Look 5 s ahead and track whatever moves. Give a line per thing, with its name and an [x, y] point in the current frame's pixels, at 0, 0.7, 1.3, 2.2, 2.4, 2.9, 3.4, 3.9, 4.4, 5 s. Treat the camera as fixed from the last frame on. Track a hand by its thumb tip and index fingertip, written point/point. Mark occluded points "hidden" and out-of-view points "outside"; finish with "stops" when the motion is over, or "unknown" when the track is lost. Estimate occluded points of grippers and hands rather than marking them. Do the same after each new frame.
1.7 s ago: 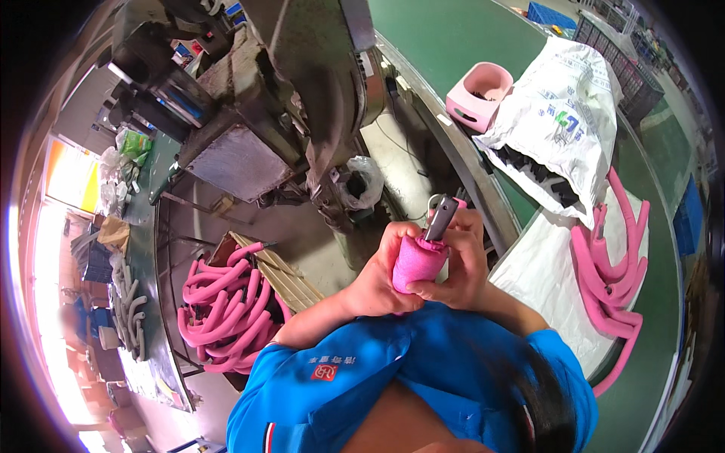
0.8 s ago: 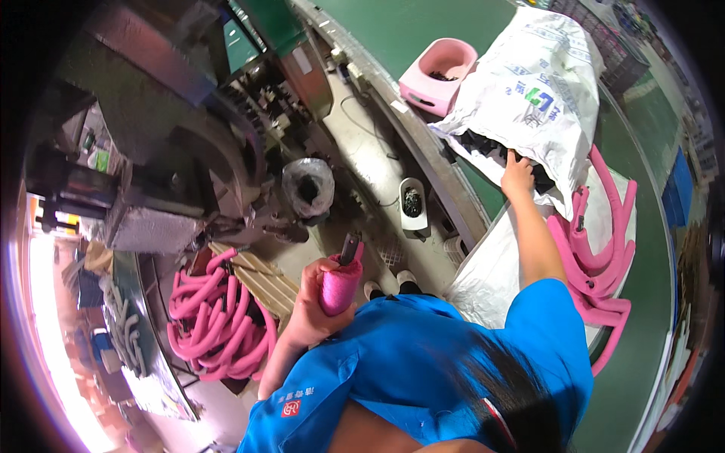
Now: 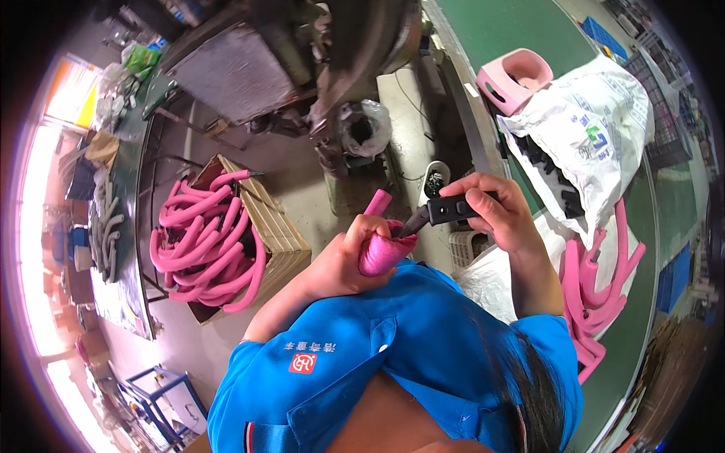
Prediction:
pink foam-covered bent tube: [383, 251] [356, 256] [323, 178] [323, 182] [317, 185] [323, 183] [309, 199] [298, 243] [289, 244] [198, 263]
black plastic end connector: [452, 208] [379, 210] [328, 127] [357, 137] [347, 138] [349, 140] [335, 155] [318, 202] [298, 193] [193, 220]
left hand: [392, 276]/[386, 236] [368, 269]/[358, 233] [336, 178]/[313, 150] [333, 191]/[325, 159] [331, 192]/[323, 160] [331, 192]/[323, 156] [318, 216]/[315, 175] [309, 261]/[303, 228] [303, 257]/[284, 218] [209, 267]/[192, 252]
right hand: [470, 193]/[448, 199] [370, 174]/[390, 190] [327, 97]/[334, 111] [372, 124]/[378, 128] [367, 140]/[377, 139] [371, 115]/[384, 107] [381, 128]/[375, 121] [361, 124]/[369, 107] [330, 135]/[334, 137] [425, 161]/[421, 161]

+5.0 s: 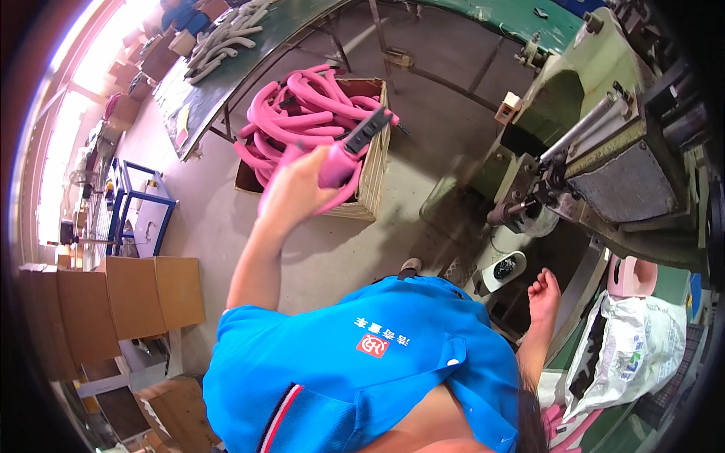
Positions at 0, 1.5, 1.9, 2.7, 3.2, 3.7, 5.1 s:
pink foam-covered bent tube: hidden outside outside [563, 365] [497, 296] [500, 297] [479, 218]
black plastic end connector: hidden hidden hidden hidden hidden [570, 335] [523, 196]
left hand: [338, 183]/[335, 154] [530, 452]/outside [520, 383]/[530, 367] [515, 364]/[546, 355] [463, 323]/[492, 291] [473, 311]/[490, 291] [464, 241]/[470, 218]
right hand: [548, 271]/[545, 268] outside outside [565, 380]/[590, 366] [573, 382]/[572, 381] [577, 346]/[576, 328] [538, 178]/[544, 175]

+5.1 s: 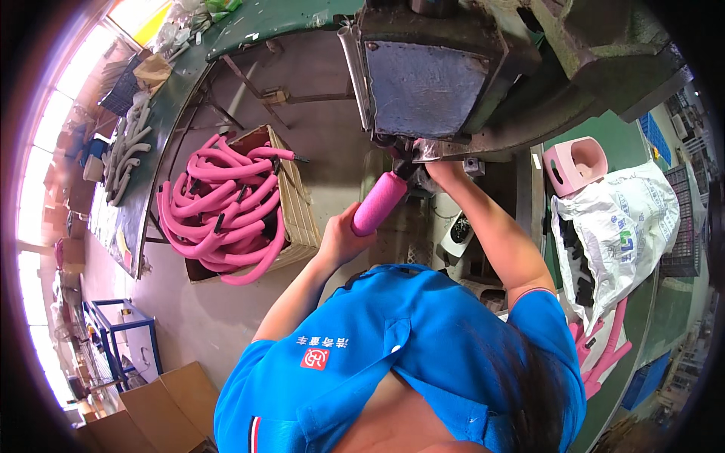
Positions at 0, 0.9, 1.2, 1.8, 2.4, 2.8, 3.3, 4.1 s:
pink foam-covered bent tube: [377, 206] [378, 207] [379, 203] [379, 197] [376, 191] [355, 224] [336, 229] [337, 237]
black plastic end connector: [408, 164] [417, 168] [423, 166] [427, 166] [427, 159] [410, 199] [382, 191] [380, 194]
left hand: [374, 234]/[370, 211] [373, 234]/[371, 225] [371, 232]/[372, 223] [366, 227]/[365, 216] [366, 222]/[361, 210] [340, 250]/[342, 234] [332, 257]/[329, 243] [337, 265]/[332, 249]
right hand: [414, 140]/[420, 133] [422, 146]/[428, 140] [420, 149]/[426, 145] [430, 150]/[436, 145] [445, 157]/[445, 154] [446, 157]/[443, 160] [411, 166]/[415, 168] [440, 147]/[438, 157]

